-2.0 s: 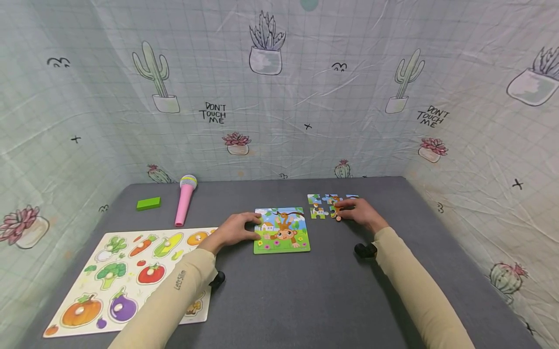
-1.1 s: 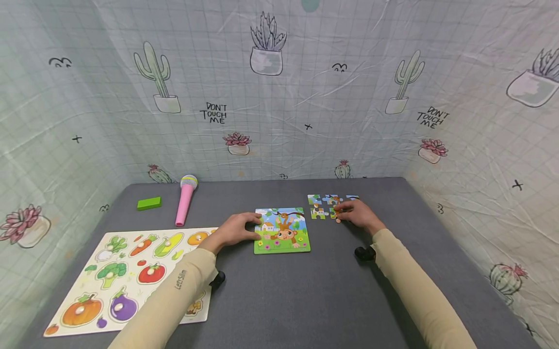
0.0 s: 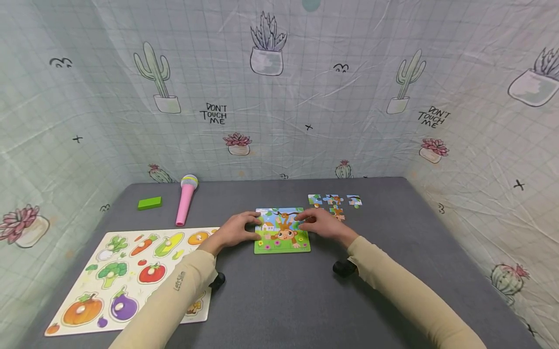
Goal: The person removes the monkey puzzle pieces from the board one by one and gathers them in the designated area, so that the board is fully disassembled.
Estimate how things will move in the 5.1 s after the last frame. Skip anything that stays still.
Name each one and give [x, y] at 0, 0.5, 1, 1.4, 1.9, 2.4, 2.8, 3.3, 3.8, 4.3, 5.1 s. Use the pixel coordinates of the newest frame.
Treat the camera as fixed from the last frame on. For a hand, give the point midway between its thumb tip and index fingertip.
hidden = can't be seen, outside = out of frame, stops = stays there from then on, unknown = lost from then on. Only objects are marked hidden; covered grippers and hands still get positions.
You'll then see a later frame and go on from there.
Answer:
blue and green edge jigsaw piece: [296, 226] [296, 226] [296, 227] [297, 226] [297, 226] [297, 225] [301, 224] [322, 216] [356, 212] stops
right hand: [297, 224] [290, 232] [289, 233] [288, 232] [288, 231] [289, 231] [294, 228] [315, 218] [350, 213] [356, 214] [359, 215]

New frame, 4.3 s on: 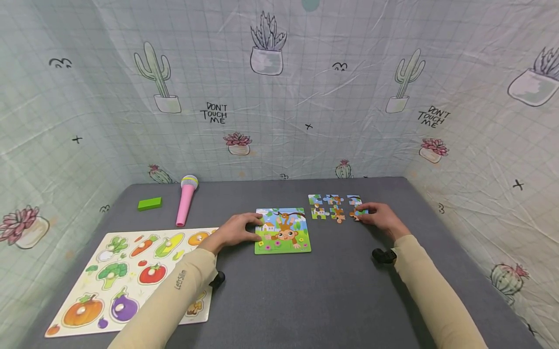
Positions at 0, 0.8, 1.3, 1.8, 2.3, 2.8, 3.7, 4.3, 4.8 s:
green corner jigsaw piece with flowers: [266, 242] [266, 242] [266, 242] [266, 242] [266, 242] [264, 242] [269, 239] [266, 240] [291, 233]
right hand: [356, 213] [359, 215] [359, 214] [315, 213] [269, 236] [263, 244] [263, 243] [261, 243] [291, 230]

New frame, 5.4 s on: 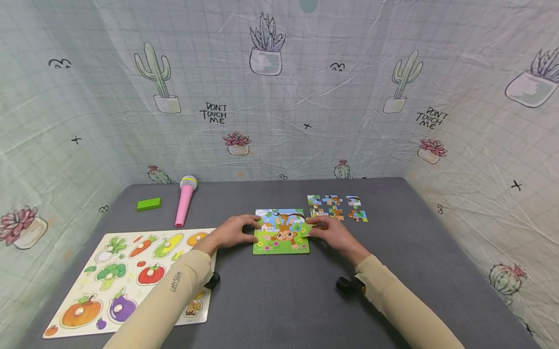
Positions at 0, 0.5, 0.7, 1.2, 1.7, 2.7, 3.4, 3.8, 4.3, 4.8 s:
green corner jigsaw piece with flowers: [307, 229] [323, 228] [323, 230] [318, 230] [319, 231] hidden [320, 230] stops
right hand: [307, 228] [322, 227] [322, 228] [319, 230] [319, 232] [287, 235] [277, 244] stops

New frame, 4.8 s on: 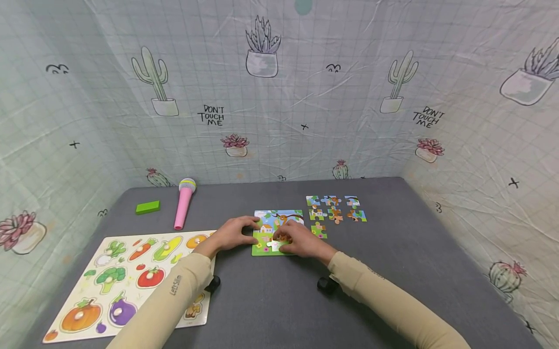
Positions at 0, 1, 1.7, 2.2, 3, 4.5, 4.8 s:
green and orange edge jigsaw piece: [282, 238] [283, 240] [314, 233] [339, 232] stops
right hand: [274, 245] [277, 241] [311, 231] [337, 228] [338, 230] [291, 244] [293, 245]

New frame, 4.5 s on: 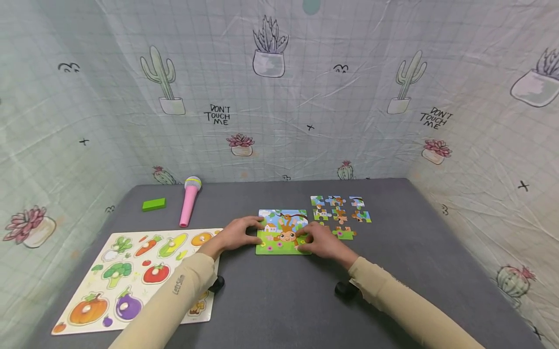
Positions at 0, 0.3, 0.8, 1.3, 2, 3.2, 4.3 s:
green corner jigsaw piece with monkey paw: [299, 241] [299, 241] [299, 241] [300, 239] [303, 237] [350, 227] [367, 233]
right hand: [295, 244] [297, 245] [296, 245] [295, 245] [296, 245] [348, 226] [366, 231]

